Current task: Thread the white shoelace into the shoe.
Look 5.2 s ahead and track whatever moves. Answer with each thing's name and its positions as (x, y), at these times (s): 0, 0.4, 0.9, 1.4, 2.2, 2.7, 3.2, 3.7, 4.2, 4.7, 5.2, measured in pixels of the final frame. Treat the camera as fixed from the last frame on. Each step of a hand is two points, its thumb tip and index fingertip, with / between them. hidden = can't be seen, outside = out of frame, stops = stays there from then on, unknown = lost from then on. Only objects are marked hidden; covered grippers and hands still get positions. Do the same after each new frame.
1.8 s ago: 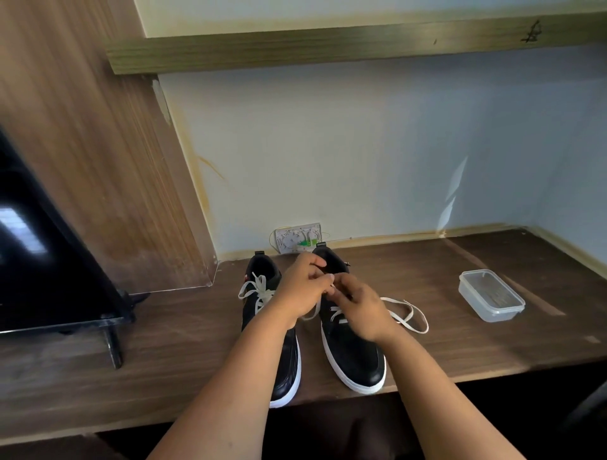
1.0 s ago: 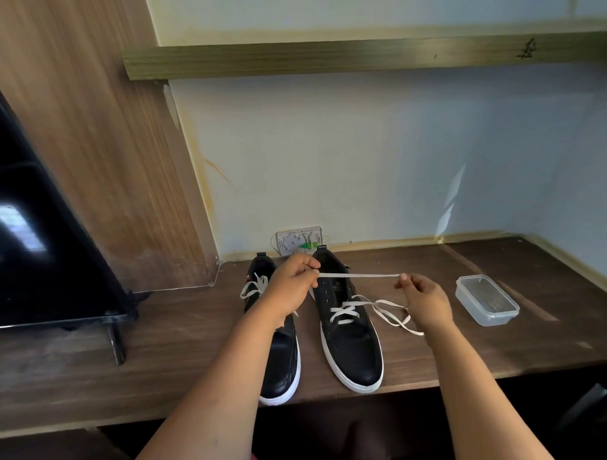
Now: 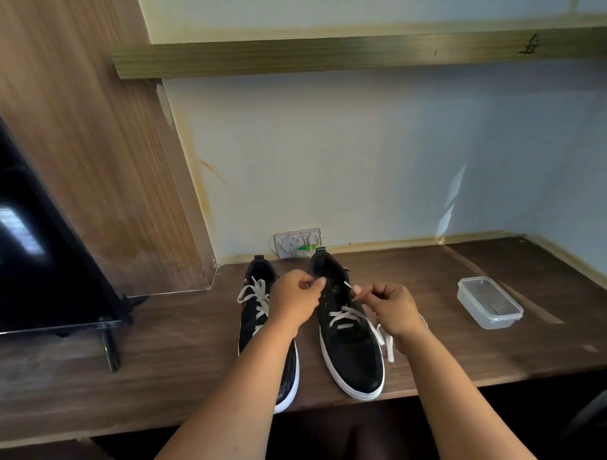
white shoelace: (353, 315) (341, 315) (334, 316) (332, 312) (331, 314) (339, 311) (344, 314) (343, 314) (354, 293) (360, 312) (351, 321)
left hand: (326, 279)/(315, 287) (335, 306)/(324, 315) (322, 305)/(324, 308) (296, 262)/(291, 271) (295, 280)/(289, 285) (278, 278)/(277, 289) (327, 302)/(317, 301) (321, 303)/(312, 306) (329, 270)/(340, 277) (358, 279)/(363, 296) (364, 282)/(364, 279)
right hand: (353, 287)/(354, 298) (344, 303)/(346, 306) (335, 307)/(329, 305) (337, 307)/(335, 295) (341, 311)/(342, 287) (357, 295)/(345, 287) (363, 300)/(355, 285) (368, 291)/(372, 284) (398, 280)/(399, 283) (383, 282)/(383, 291) (361, 290)/(364, 297)

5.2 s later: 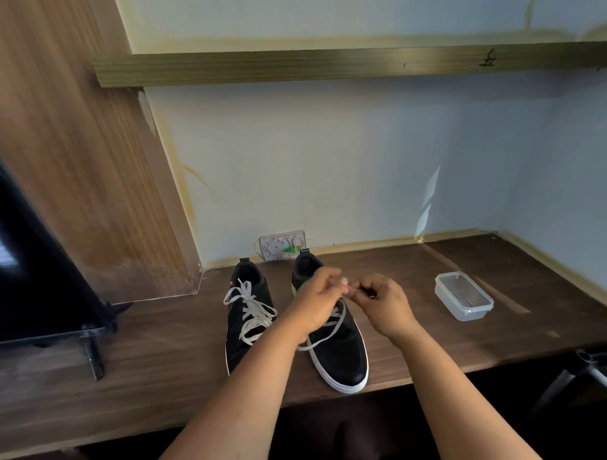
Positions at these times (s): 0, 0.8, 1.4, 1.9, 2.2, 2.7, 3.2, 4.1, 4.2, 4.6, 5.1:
white shoelace: (334, 318) (328, 319) (314, 327) (315, 332) (313, 328) (311, 326) (325, 314) (328, 306) (328, 304) (332, 303) (334, 298)
left hand: (346, 280)/(346, 277) (318, 290)/(323, 293) (300, 293)/(302, 295) (301, 294)/(303, 290) (302, 289)/(304, 289) (296, 289)/(296, 281) (291, 294)/(311, 286) (292, 291)/(316, 279) (293, 292)/(316, 279) (312, 291)/(305, 298) (308, 299)/(308, 302)
right hand: (343, 288)/(345, 294) (322, 292)/(322, 293) (316, 292)/(318, 277) (323, 289)/(313, 285) (319, 291)/(313, 294) (322, 293)/(321, 294) (347, 272)/(346, 275) (386, 255)/(385, 259) (401, 258)/(398, 262) (404, 256)/(398, 260) (409, 289)/(404, 283)

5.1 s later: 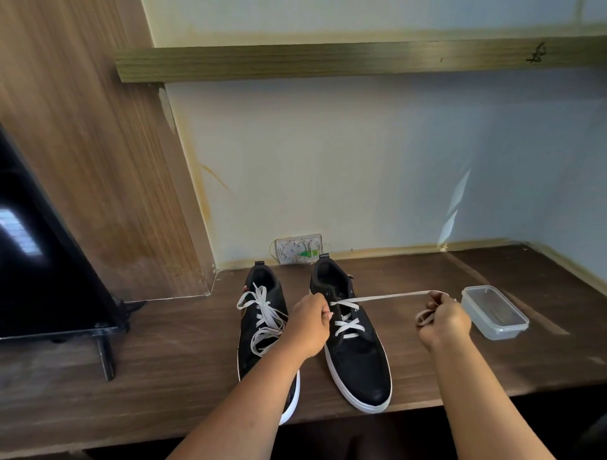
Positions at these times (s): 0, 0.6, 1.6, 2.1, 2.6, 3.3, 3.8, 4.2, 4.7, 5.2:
white shoelace: (353, 308) (352, 316) (343, 323) (347, 323) (347, 317) (358, 314) (361, 315) (359, 319) (357, 334) (356, 339)
left hand: (326, 308)/(326, 312) (328, 304)/(335, 301) (323, 297)/(313, 292) (337, 294)/(327, 305) (350, 333)/(323, 319) (341, 301)/(353, 307) (341, 295)/(319, 278) (327, 280)/(329, 302) (349, 313)/(337, 308) (361, 325)/(368, 333)
right hand: (435, 303)/(430, 297) (400, 309)/(393, 320) (334, 300)/(330, 302) (335, 280)/(338, 302) (364, 274)/(382, 257) (322, 350)/(314, 333) (387, 305)/(381, 318) (396, 312)/(398, 330) (390, 317)/(387, 312) (376, 316)/(384, 306)

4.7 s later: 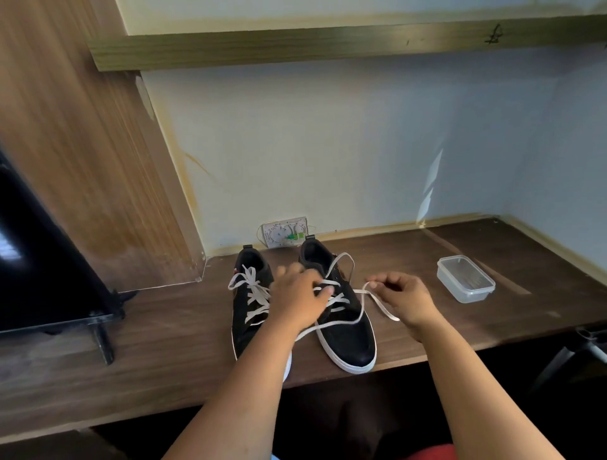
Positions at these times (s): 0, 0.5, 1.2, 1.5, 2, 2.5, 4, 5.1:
white shoelace: (341, 304) (340, 308) (340, 300) (337, 301) (337, 300) (332, 293) (320, 299) (326, 290)
left hand: (333, 286)/(322, 283) (345, 295)/(351, 302) (325, 259)/(326, 262) (327, 267)/(331, 270) (331, 275)/(334, 270) (305, 250)/(311, 252) (295, 316)/(289, 309) (299, 298)/(310, 289)
right hand: (370, 286)/(367, 282) (358, 287)/(365, 277) (347, 276)/(345, 276) (347, 275)/(344, 277) (341, 274)/(339, 274) (332, 304)/(344, 276) (332, 310)/(327, 307) (323, 305)/(321, 305)

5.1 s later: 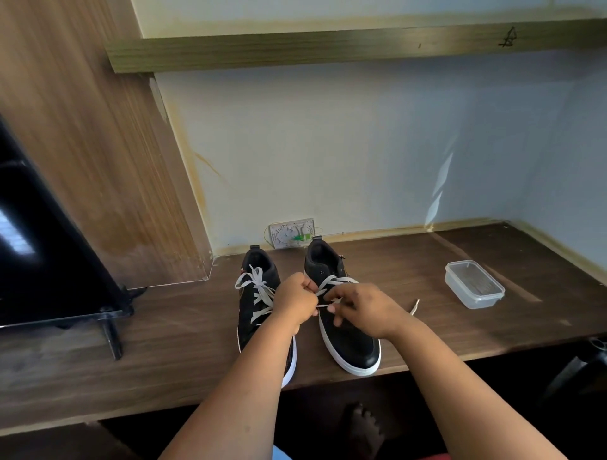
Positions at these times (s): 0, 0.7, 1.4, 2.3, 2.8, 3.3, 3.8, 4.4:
left hand: (305, 299)/(316, 290) (334, 286)/(336, 297) (335, 270)/(335, 272) (339, 273)/(341, 274) (332, 273)/(334, 283) (308, 262)/(314, 262) (332, 299)/(328, 301) (312, 278)/(310, 280)
right hand: (329, 307)/(327, 307) (363, 295)/(363, 294) (354, 275)/(349, 263) (354, 268)/(349, 265) (356, 270)/(348, 267) stops

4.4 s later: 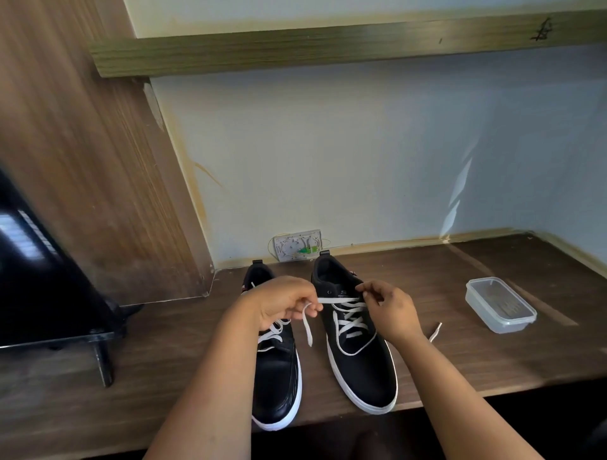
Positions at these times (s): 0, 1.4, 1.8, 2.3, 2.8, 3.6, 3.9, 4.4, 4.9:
left hand: (318, 301)/(317, 304) (282, 284)/(274, 299) (306, 297)/(288, 285) (328, 283)/(323, 294) (374, 287)/(375, 275) (349, 272)/(356, 289) (324, 277)/(321, 291) (341, 280)/(344, 280) (344, 277)/(342, 280)
right hand: (369, 292)/(357, 289) (394, 276)/(399, 264) (379, 291)/(385, 287) (393, 290)/(386, 291) (362, 266)/(364, 257) (356, 284)/(348, 282) (355, 271)/(355, 270) (359, 288)/(353, 280) (363, 286)/(355, 282)

